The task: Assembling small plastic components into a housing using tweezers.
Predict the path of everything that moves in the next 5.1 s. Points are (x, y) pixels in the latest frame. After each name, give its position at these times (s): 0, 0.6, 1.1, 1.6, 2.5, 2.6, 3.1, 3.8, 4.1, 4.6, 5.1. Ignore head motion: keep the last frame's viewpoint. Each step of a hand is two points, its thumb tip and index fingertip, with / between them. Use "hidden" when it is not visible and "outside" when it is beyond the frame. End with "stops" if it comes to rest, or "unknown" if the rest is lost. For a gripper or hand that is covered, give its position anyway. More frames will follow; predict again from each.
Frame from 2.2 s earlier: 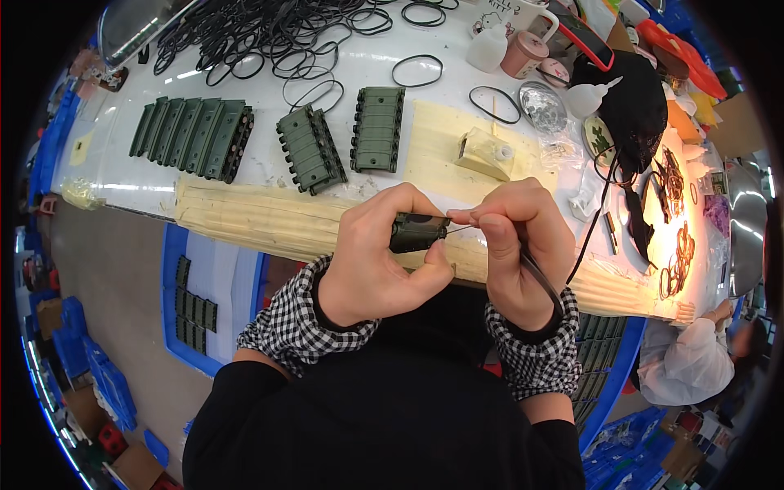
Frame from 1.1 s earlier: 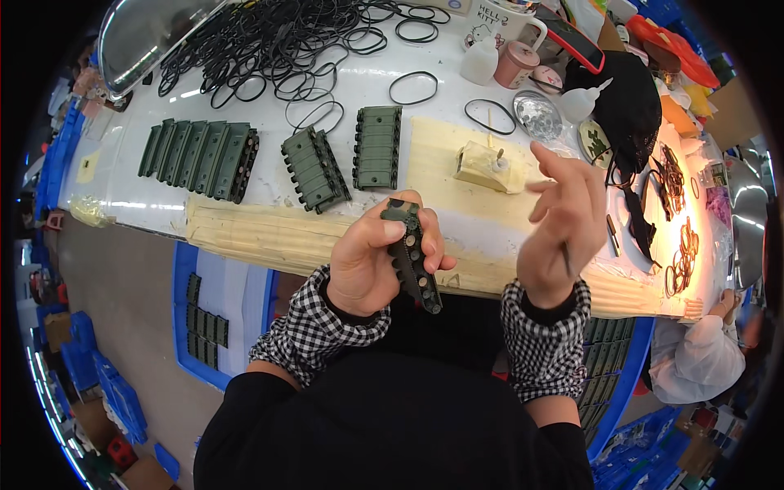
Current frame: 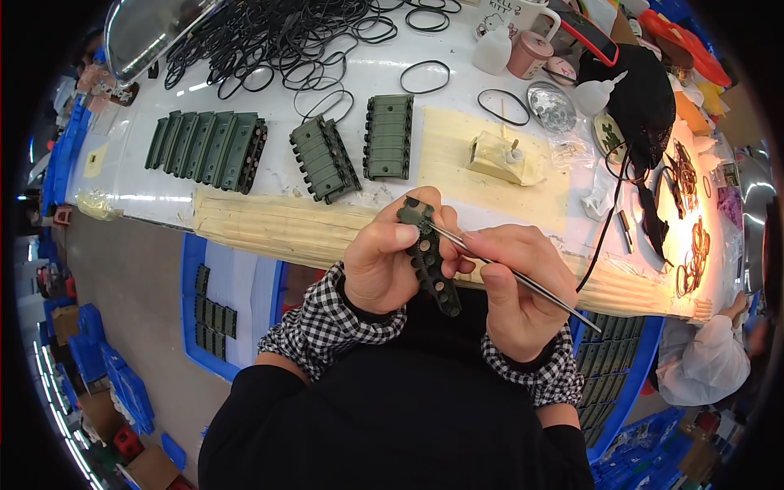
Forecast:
green toy tank chassis: (428, 256) (444, 262) (445, 277) (449, 284) (451, 289) (450, 288) (446, 290) (446, 288) (447, 290) (475, 290) (455, 295)
metal tweezers: (514, 276) (527, 297) (714, 211) (684, 169) (706, 201) (701, 196) (704, 201) (711, 189) (718, 193) (624, 272) (603, 250)
black rubber track loop: hidden hidden hidden hidden hidden hidden hidden hidden (707, 172) (553, 236) (532, 254)
left hand: (402, 227)/(426, 226) (417, 244)/(436, 238) (436, 268)/(444, 257) (442, 276)/(447, 264) (440, 278)/(448, 269) (439, 280)/(447, 270) (433, 281)/(442, 271) (433, 279)/(444, 269) (437, 279)/(446, 269) (468, 274)/(529, 240) (443, 299)/(506, 267)
right hand: (473, 267)/(472, 238) (489, 285)/(490, 264) (700, 206)/(701, 213) (679, 165)/(682, 164) (695, 201)/(695, 211) (694, 201)/(695, 210) (696, 206)/(699, 208) (711, 185)/(713, 185) (710, 180)/(712, 178) (578, 255)/(582, 248) (554, 260)/(543, 223)

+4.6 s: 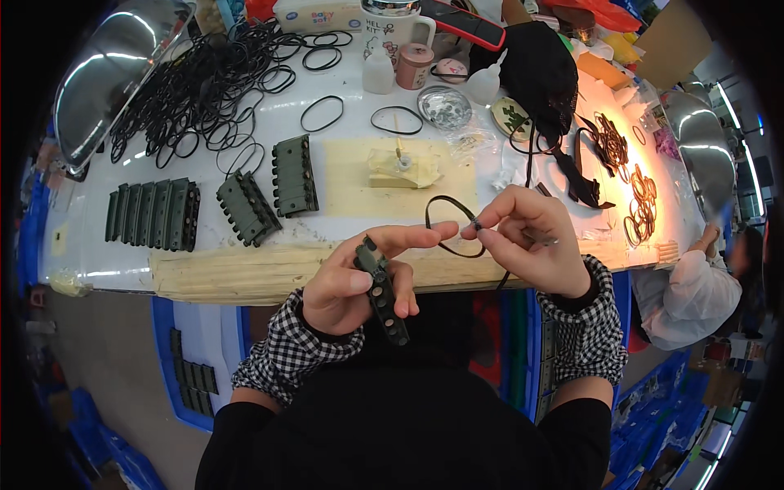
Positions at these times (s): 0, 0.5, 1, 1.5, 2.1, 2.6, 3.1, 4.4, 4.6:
green toy tank chassis: (381, 292) (366, 301) (357, 309) (355, 318) (350, 286) (351, 281) (361, 273) (383, 259) (381, 259)
metal tweezers: (539, 238) (510, 224) (511, 225) (506, 225) (514, 214) (511, 226) (527, 243) (455, 238) (442, 238)
black rubber track loop: (456, 225) (434, 247) (430, 270) (434, 273) (421, 239) (415, 240) (451, 234) (391, 232) (393, 229)
left hand: (362, 278)/(429, 236) (350, 305)/(414, 266) (362, 334)/(399, 298) (368, 341)/(391, 303) (337, 279)/(385, 226) (344, 264)/(383, 225) (347, 247)/(376, 226) (399, 280)/(364, 217) (397, 277)/(361, 215)
right hand: (486, 236)/(489, 228) (462, 247)/(443, 216) (457, 255)/(456, 260) (472, 227)/(459, 260) (466, 226)/(443, 233) (454, 244)/(436, 239) (466, 245)/(458, 231) (402, 242)/(406, 242) (398, 243)/(404, 245)

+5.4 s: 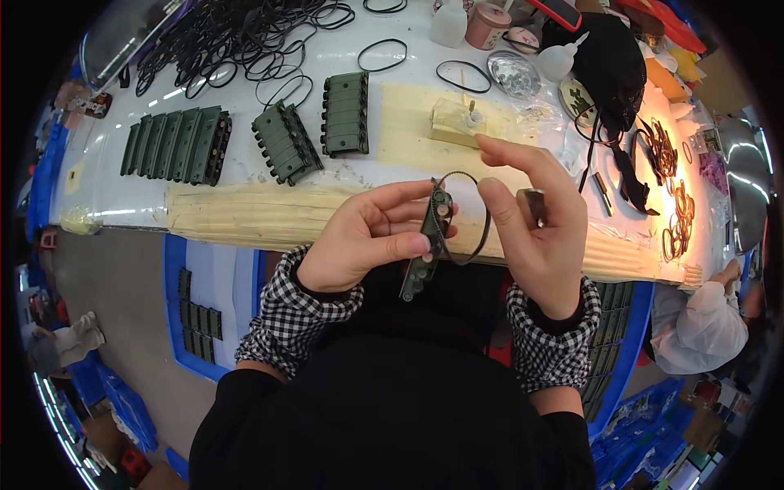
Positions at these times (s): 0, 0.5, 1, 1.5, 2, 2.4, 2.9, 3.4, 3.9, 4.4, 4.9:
green toy tank chassis: (428, 241) (433, 256) (428, 256) (424, 259) (431, 252) (428, 255) (431, 261) (441, 241) (415, 208) (423, 207) (421, 204)
metal tweezers: (534, 207) (508, 231) (495, 268) (494, 281) (482, 293) (485, 285) (478, 299) (486, 291) (446, 300) (471, 275) (426, 315)
black rubber track loop: (463, 218) (462, 252) (458, 252) (455, 260) (459, 256) (458, 258) (457, 263) (459, 239) (433, 207) (427, 207) (425, 205)
left hand: (427, 243)/(438, 185) (441, 228)/(464, 206) (440, 226)/(462, 205) (444, 240)/(459, 206) (447, 228)/(459, 194) (446, 242)/(457, 207) (447, 242)/(462, 209) (446, 220)/(446, 167) (407, 171)/(412, 159) (409, 165)/(411, 156) (411, 162)/(411, 150)
right hand: (478, 201)/(478, 167) (468, 210)/(463, 197) (469, 217)/(464, 204) (469, 229)/(470, 215) (467, 224)/(471, 211) (467, 222)/(472, 210) (464, 226)/(470, 216) (471, 221)/(467, 203) (441, 260)/(445, 245) (442, 253)/(448, 242) (444, 269)/(437, 253)

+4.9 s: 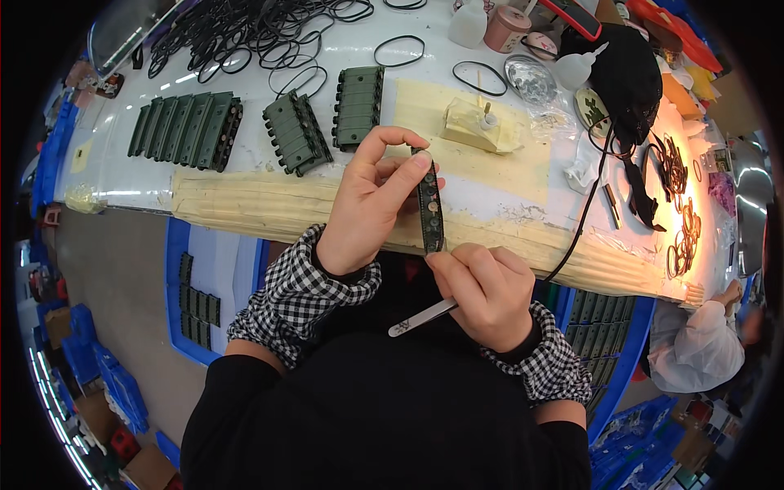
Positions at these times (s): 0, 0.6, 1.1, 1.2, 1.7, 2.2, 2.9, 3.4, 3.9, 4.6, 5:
green toy tank chassis: (429, 203) (435, 203) (429, 202) (431, 205) (441, 222) (447, 236) (440, 275) (440, 237) (437, 239) (437, 241) (431, 223)
metal tweezers: (426, 316) (493, 260) (508, 238) (504, 229) (522, 234) (544, 216) (541, 219) (537, 252) (522, 272) (524, 268) (573, 282)
black rubber track loop: (432, 205) (446, 203) (439, 202) (441, 205) (450, 220) (455, 236) (445, 279) (444, 235) (442, 237) (442, 239) (437, 221)
left hand: (421, 160)/(422, 148) (427, 175)/(415, 133) (415, 163)/(411, 133) (418, 167)/(413, 134) (440, 201)/(438, 160) (451, 218)/(460, 175) (458, 248)/(472, 191) (457, 256)/(459, 223) (441, 246)/(449, 217) (447, 247)/(445, 225) (437, 232)/(430, 209)
right hand: (448, 270)/(441, 254) (453, 240)/(466, 242) (451, 240)/(446, 245) (450, 241)/(445, 248) (461, 226)/(458, 224) (480, 213)/(469, 214) (477, 239)/(467, 231) (477, 236)/(478, 226) (464, 241)/(469, 223) (466, 242)/(471, 225) (587, 287)/(515, 245)

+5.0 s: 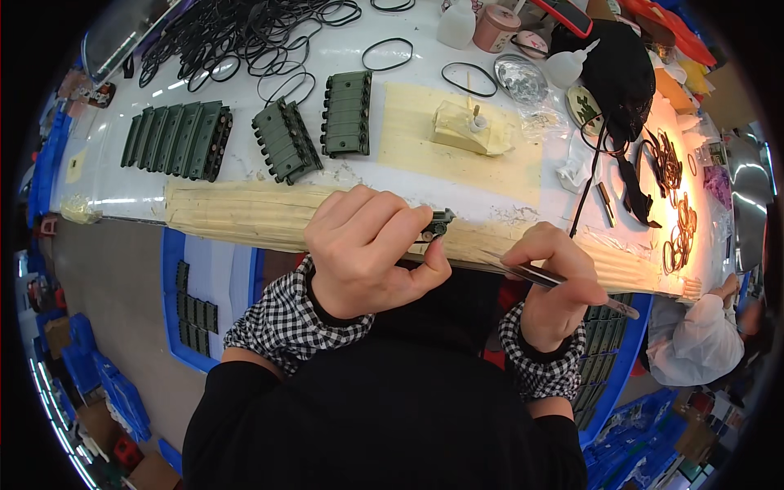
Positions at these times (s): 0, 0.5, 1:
metal tweezers: (566, 287) (533, 264) (533, 267)
right hand: (580, 293)/(507, 249) (482, 257)/(487, 235) (475, 259)/(482, 241)

